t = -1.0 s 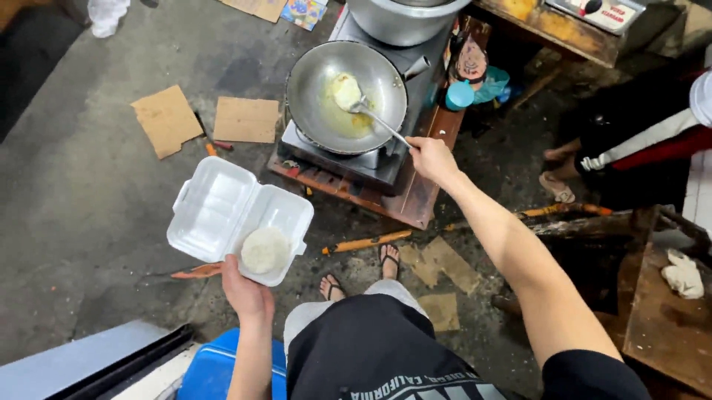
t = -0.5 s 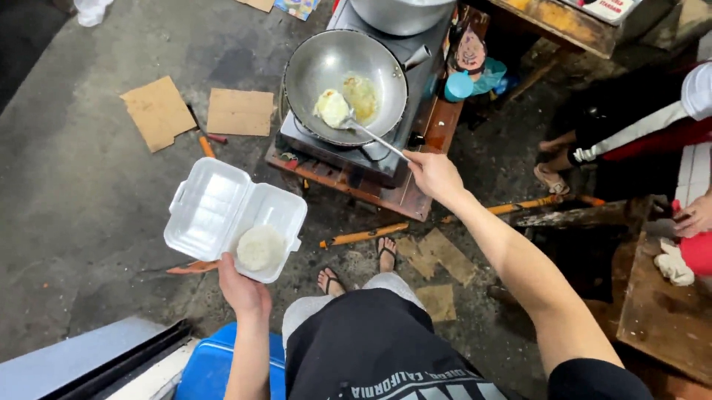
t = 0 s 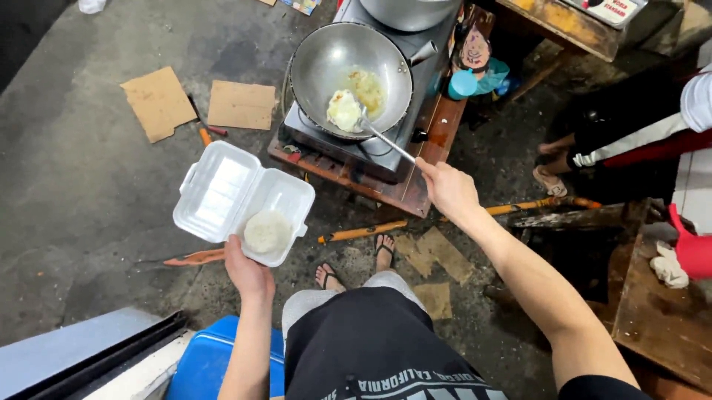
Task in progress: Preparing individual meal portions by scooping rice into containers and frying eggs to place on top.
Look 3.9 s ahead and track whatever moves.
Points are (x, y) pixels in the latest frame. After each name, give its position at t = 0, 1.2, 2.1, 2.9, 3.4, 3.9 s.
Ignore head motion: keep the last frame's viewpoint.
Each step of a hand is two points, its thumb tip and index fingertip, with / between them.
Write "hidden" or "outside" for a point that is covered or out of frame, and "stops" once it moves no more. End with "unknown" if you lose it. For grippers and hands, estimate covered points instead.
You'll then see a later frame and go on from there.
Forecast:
white foam takeout container with rice: (245, 202) (250, 200) (257, 188) (310, 135) (301, 164) (293, 182)
metal spatula: (382, 137) (383, 140) (387, 138) (406, 108) (433, 71) (429, 63)
fried egg: (344, 110) (344, 111) (338, 114) (351, 127) (334, 152) (326, 167)
left hand: (228, 231)/(226, 229) (234, 225)/(228, 234) (246, 216)/(249, 207) (300, 165)/(298, 159) (298, 194)/(295, 188) (289, 211)/(286, 206)
right hand: (425, 176)/(418, 164) (427, 182)/(418, 168) (431, 164)/(423, 152) (489, 132)/(472, 120) (491, 94)/(476, 83) (475, 81)/(460, 78)

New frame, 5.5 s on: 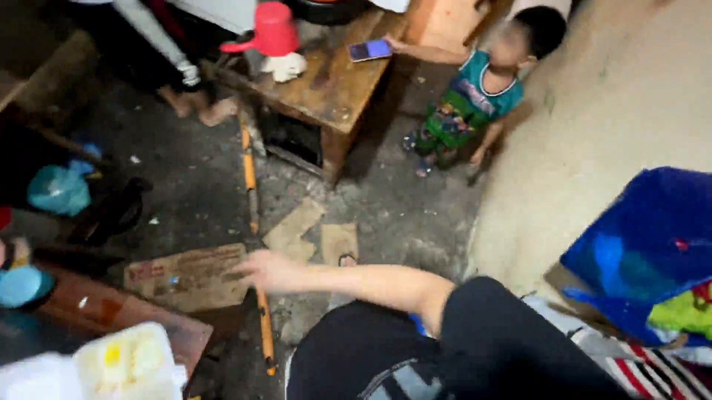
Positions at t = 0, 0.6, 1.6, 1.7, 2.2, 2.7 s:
white foam takeout container with rice: hidden (319, 112) outside outside outside outside
fried egg: hidden (350, 108) outside outside outside outside
right hand: (248, 286)/(230, 275) (443, 169)/(444, 162) (488, 31)/(488, 31) (485, 30)/(484, 30) outside outside

